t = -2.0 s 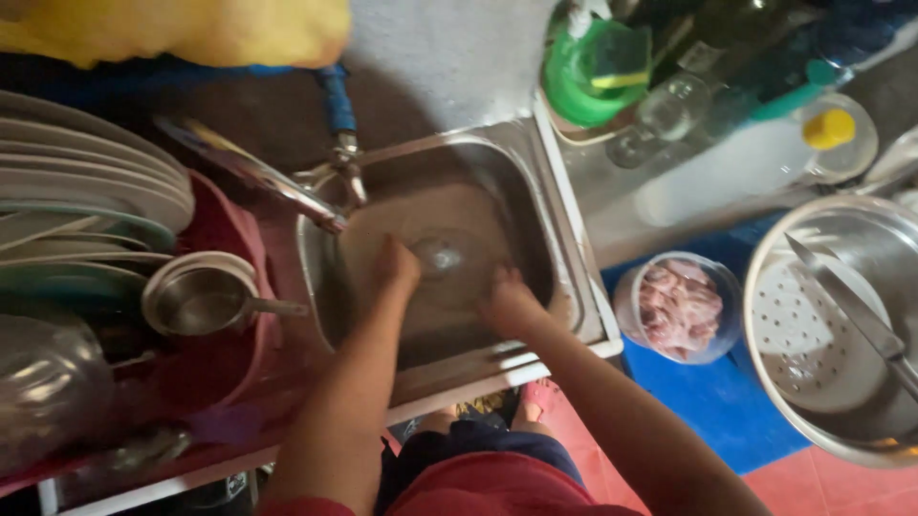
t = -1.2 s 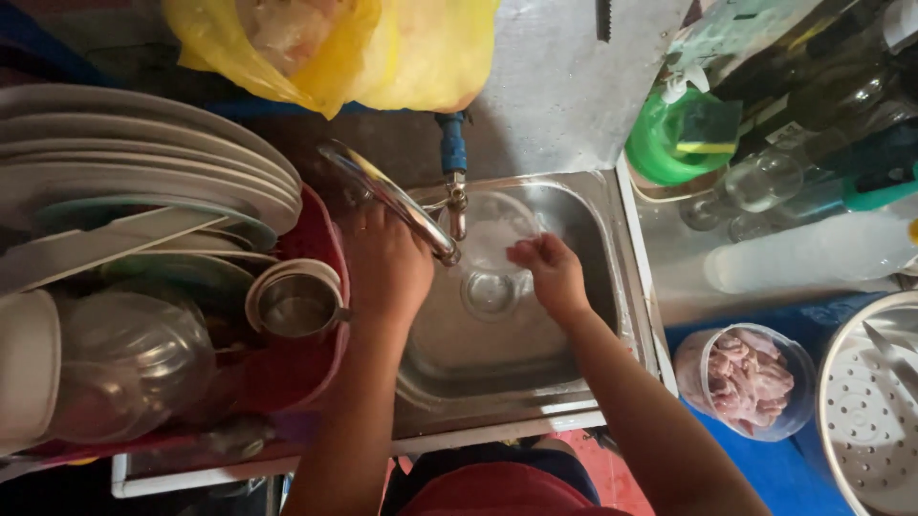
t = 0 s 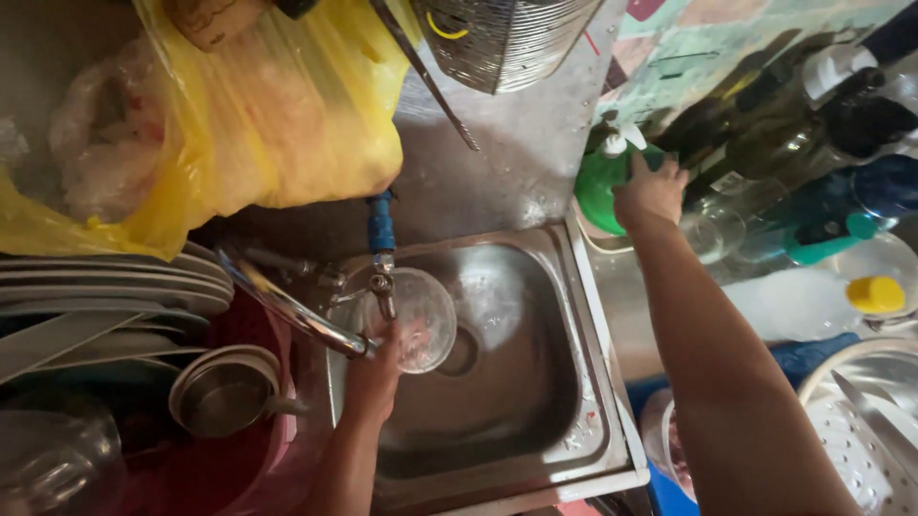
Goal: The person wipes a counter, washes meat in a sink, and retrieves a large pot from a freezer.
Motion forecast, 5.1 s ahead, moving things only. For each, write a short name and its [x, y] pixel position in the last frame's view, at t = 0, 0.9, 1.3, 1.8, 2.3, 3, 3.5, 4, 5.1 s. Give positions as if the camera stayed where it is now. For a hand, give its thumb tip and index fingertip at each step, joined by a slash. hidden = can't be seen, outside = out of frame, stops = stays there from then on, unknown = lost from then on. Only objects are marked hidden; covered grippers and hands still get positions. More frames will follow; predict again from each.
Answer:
clear round plastic lid: [407, 320] [410, 332] [433, 323] [440, 315] [462, 333] [428, 318] [470, 351] [475, 340] [440, 345]
yellow and green sponge: hidden [633, 149] [561, 240] [446, 352] [478, 293] [449, 351] [433, 364] [414, 379] [481, 318]
left hand: [400, 319]/[408, 310] [397, 329]/[400, 314] [432, 320]/[435, 314] [423, 308]/[434, 314] [433, 323]/[428, 301] [399, 316]/[387, 291] [400, 323]/[421, 320] [428, 328]/[427, 310] [400, 321]/[394, 317]
right hand: [615, 191]/[633, 154] [628, 121]/[637, 138] [575, 254]/[574, 218] [462, 361]/[445, 335] [475, 280]/[474, 270] [461, 369]/[455, 337] [404, 354]/[387, 324] [438, 399]/[421, 390] [496, 313]/[476, 307]

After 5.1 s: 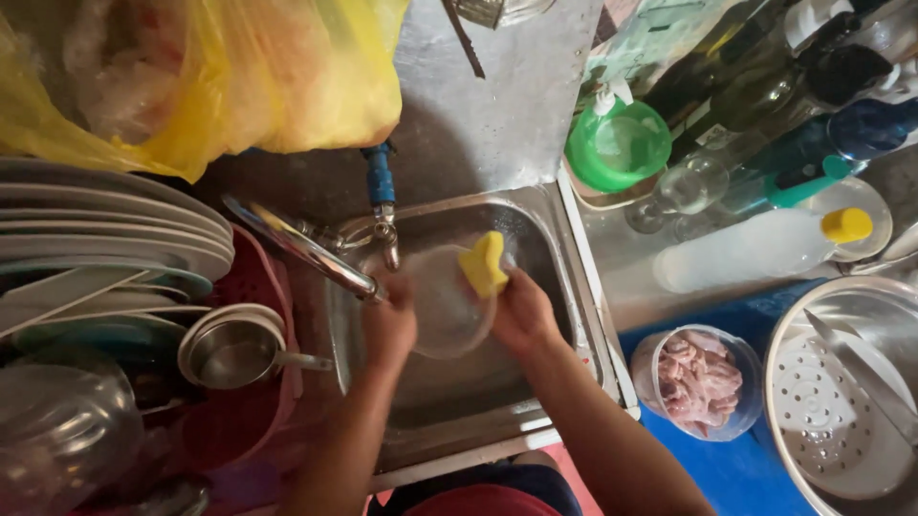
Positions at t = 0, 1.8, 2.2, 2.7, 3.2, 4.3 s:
clear round plastic lid: [442, 300] [430, 294] [411, 304] [421, 283] [431, 279] [526, 354]
yellow and green sponge: [483, 265] [627, 144] stops
left hand: [402, 278]/[395, 276] [415, 273]/[409, 267] [374, 284]/[369, 262] [375, 278]/[380, 268] [381, 263]/[384, 253] [489, 309]/[486, 306]
right hand: [495, 265]/[475, 261] [453, 301]/[445, 300] [424, 282]/[421, 301] [461, 289]/[462, 280] [463, 296]/[482, 260] [545, 393]/[549, 395]

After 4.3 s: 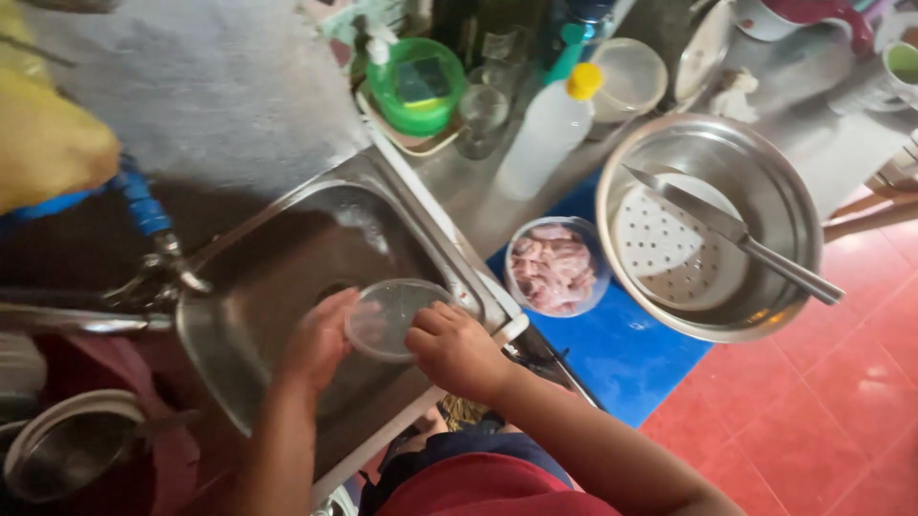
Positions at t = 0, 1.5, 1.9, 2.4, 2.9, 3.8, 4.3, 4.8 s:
clear round plastic lid: [396, 318] [575, 257] [582, 259] [523, 275] [578, 277] [592, 323] [580, 351] [574, 345]
clear plastic tub of raw meat: [554, 267] [554, 267] [554, 267] [511, 280] [565, 281] [571, 329] [560, 353] [558, 343]
large steel bowl with knife and white strainer plate: [707, 229] [707, 229] [712, 196] [827, 171] [833, 149] [839, 143] stops
left hand: [350, 293]/[355, 290] [596, 318]/[612, 248] [603, 315]/[614, 242] [487, 258]/[476, 259] [542, 286]/[532, 292] [587, 352]/[573, 365] [575, 390]/[563, 401] [570, 385]/[558, 394]
right hand: [412, 347]/[420, 347] [751, 298]/[754, 318] [725, 273]/[716, 276] [821, 237]/[808, 243] [833, 207]/[788, 226] [676, 329]/[678, 289] [679, 297]/[675, 278] [666, 290]/[674, 273]

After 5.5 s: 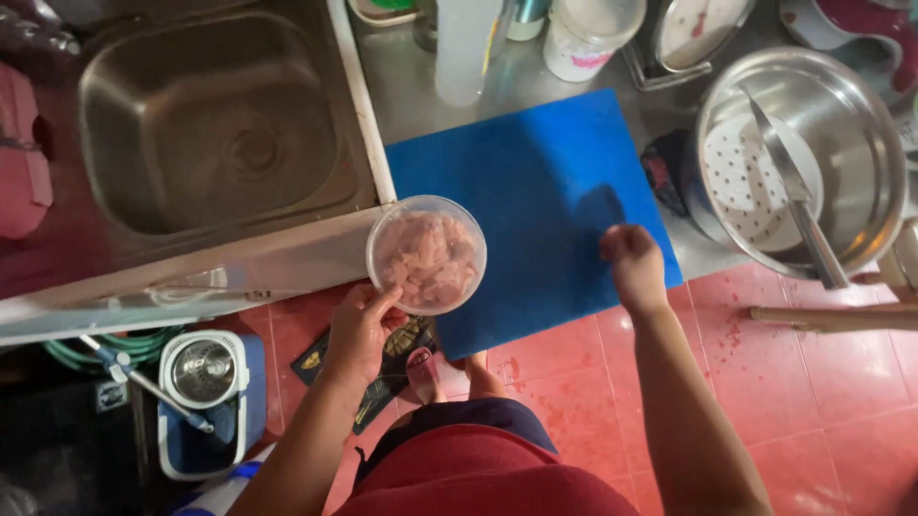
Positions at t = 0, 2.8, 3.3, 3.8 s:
clear round plastic lid: [426, 255] hidden hidden [118, 346]
clear plastic tub of raw meat: [426, 258] hidden hidden [162, 346]
right hand: [609, 228]/[605, 234] [129, 83]/[144, 90] [96, 84]/[111, 87] [132, 97]/[153, 102]

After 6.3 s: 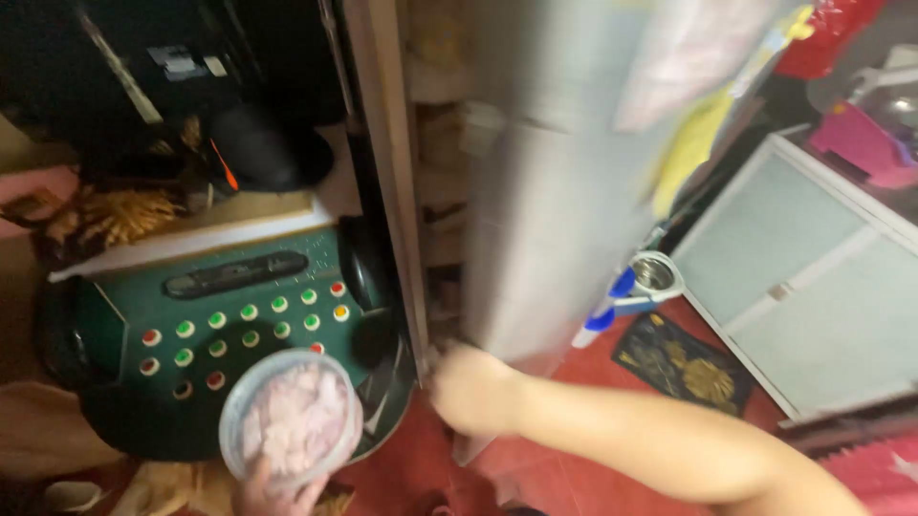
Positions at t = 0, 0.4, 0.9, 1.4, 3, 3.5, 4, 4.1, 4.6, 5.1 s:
clear round plastic lid: [290, 419] [337, 435] [492, 427] [565, 369] [505, 360] [513, 355] [510, 355] [510, 357] [516, 355] [522, 353]
clear plastic tub of raw meat: [294, 420] [341, 436] [491, 431] [562, 375] [504, 362] [513, 358] [509, 357] [509, 359] [515, 356] [521, 355]
freezer door: [574, 201] [791, 326] [821, 319] [611, 315] stops
left hand: [267, 458]/[274, 425] [321, 486]/[322, 453] [480, 445]/[479, 441] [551, 347]/[533, 344] unknown
right hand: [439, 414]/[446, 401] outside/[771, 505] outside unknown

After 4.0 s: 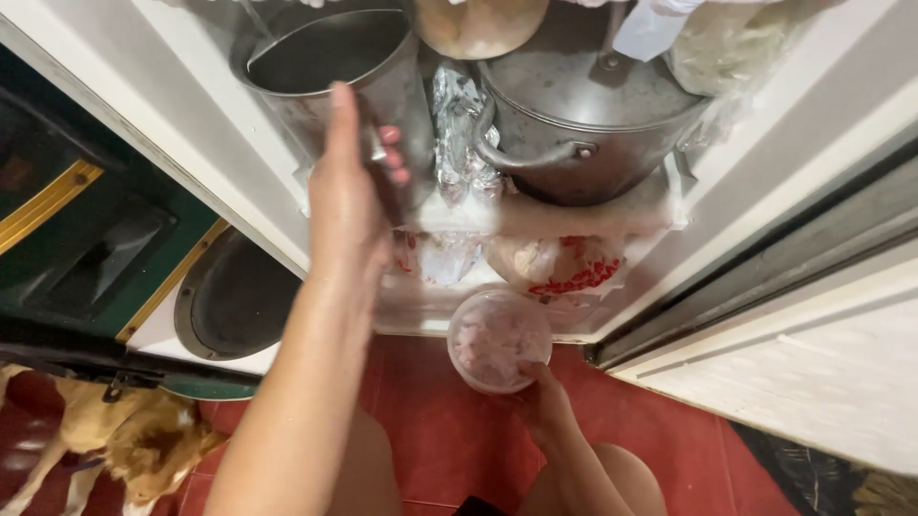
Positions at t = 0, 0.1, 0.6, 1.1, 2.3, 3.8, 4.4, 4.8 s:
clear round plastic lid: [499, 340] [497, 342] [508, 344] [520, 345] [389, 120] [368, 148] stops
clear plastic tub of raw meat: [499, 341] [497, 345] [508, 345] [521, 346] [391, 130] [370, 159] stops
steel pitcher with handle: [344, 107] [350, 118] [341, 130] [313, 178] hidden [514, 404] [512, 433] [485, 430]
left hand: [344, 92]/[393, 134] [299, 87]/[349, 127] [240, 63]/[274, 129] [172, 144]/[213, 172] unknown
right hand: [521, 365]/[509, 357] [522, 367]/[509, 358] [534, 372]/[521, 363] [544, 374]/[530, 359] [381, 135]/[375, 164] [551, 424]/[545, 404] [551, 431]/[545, 437] [619, 307]/[628, 287]

